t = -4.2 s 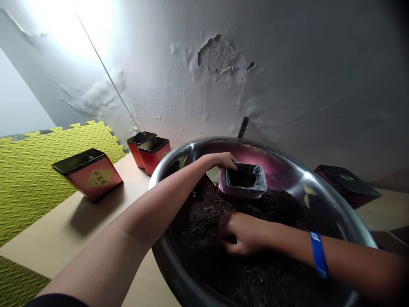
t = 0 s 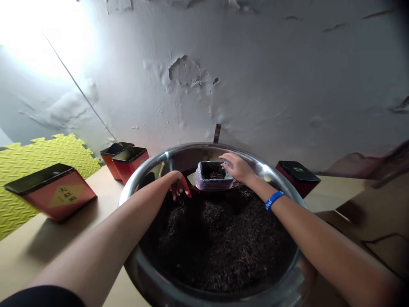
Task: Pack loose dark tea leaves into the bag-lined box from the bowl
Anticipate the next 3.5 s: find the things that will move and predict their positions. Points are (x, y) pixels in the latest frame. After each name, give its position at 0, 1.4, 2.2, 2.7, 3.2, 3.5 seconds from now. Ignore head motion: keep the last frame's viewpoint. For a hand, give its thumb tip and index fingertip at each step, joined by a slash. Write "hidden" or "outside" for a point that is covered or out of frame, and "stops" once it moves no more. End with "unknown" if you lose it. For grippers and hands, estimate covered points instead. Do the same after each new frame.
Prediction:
red tea box lined with a clear bag: (214, 177) (215, 176) (221, 173) stops
left hand: (191, 199)/(186, 199) (215, 220)/(213, 222) unknown
right hand: (223, 164)/(219, 158) (226, 166)/(220, 159) (238, 165)/(233, 159) stops

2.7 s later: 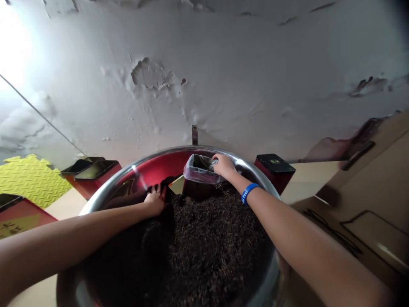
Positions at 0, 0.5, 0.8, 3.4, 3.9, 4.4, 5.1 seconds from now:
red tea box lined with a clear bag: (201, 177) (201, 177) (201, 177) (198, 176) (197, 177) (195, 175) (185, 183)
handful of dark tea leaves: hidden hidden hidden hidden (202, 225) (202, 204) (205, 201)
left hand: (168, 202)/(165, 193) (149, 222)/(167, 205) (168, 208)/(180, 203) unknown
right hand: (217, 165)/(213, 160) (216, 164)/(212, 158) (215, 165)/(211, 159) (211, 167)/(205, 161) (211, 167)/(205, 161) (210, 168)/(203, 162) (201, 172)/(193, 169)

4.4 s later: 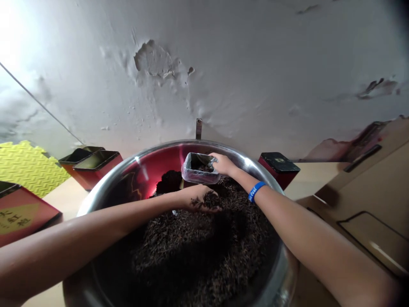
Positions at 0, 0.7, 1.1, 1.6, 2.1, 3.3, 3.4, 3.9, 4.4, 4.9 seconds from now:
red tea box lined with a clear bag: (200, 171) (191, 178) (193, 185) (188, 184) (180, 184) stops
handful of dark tea leaves: (208, 200) (213, 198) (194, 163) (185, 156) (186, 156) (188, 157) (188, 155) (190, 158) (184, 152) (181, 151)
left hand: (220, 214)/(214, 211) (227, 209)/(226, 208) (208, 167)/(207, 172) (198, 154)/(197, 164) (197, 162)/(201, 159) (199, 159)/(201, 157) (198, 160)/(200, 160) (201, 158)/(202, 155) (191, 149)/(192, 154) (185, 143)/(187, 149)
right hand: (215, 164)/(208, 158) (207, 168)/(198, 164) (205, 168)/(199, 167) unknown

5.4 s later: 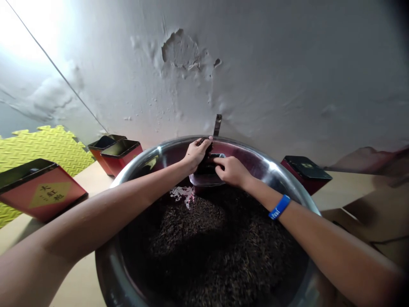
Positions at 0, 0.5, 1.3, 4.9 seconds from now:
red tea box lined with a clear bag: (207, 177) (207, 177) (208, 177) (217, 172)
right hand: (218, 165)/(208, 160) (216, 167)/(207, 160) (215, 165)/(209, 160) (224, 162)/(220, 162)

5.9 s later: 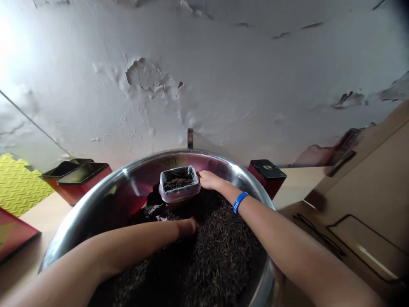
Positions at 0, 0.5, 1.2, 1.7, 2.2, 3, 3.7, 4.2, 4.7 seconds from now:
handful of dark tea leaves: hidden hidden (188, 224) (192, 202) (170, 170) (168, 170) (169, 186) (169, 186) hidden

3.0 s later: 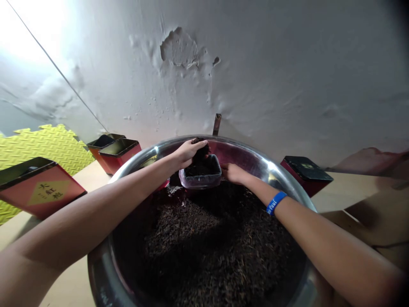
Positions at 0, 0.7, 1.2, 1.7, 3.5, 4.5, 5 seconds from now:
red tea box lined with a clear bag: (201, 176) hidden hidden (200, 175) (191, 167) stops
handful of dark tea leaves: (201, 153) (201, 169) (201, 169) hidden hidden hidden hidden
left hand: (208, 142)/(208, 146) (210, 131)/(217, 137) (208, 139)/(215, 138) (206, 137)/(214, 150) (188, 152)/(186, 156) (191, 152)/(189, 156) (191, 152)/(189, 154)

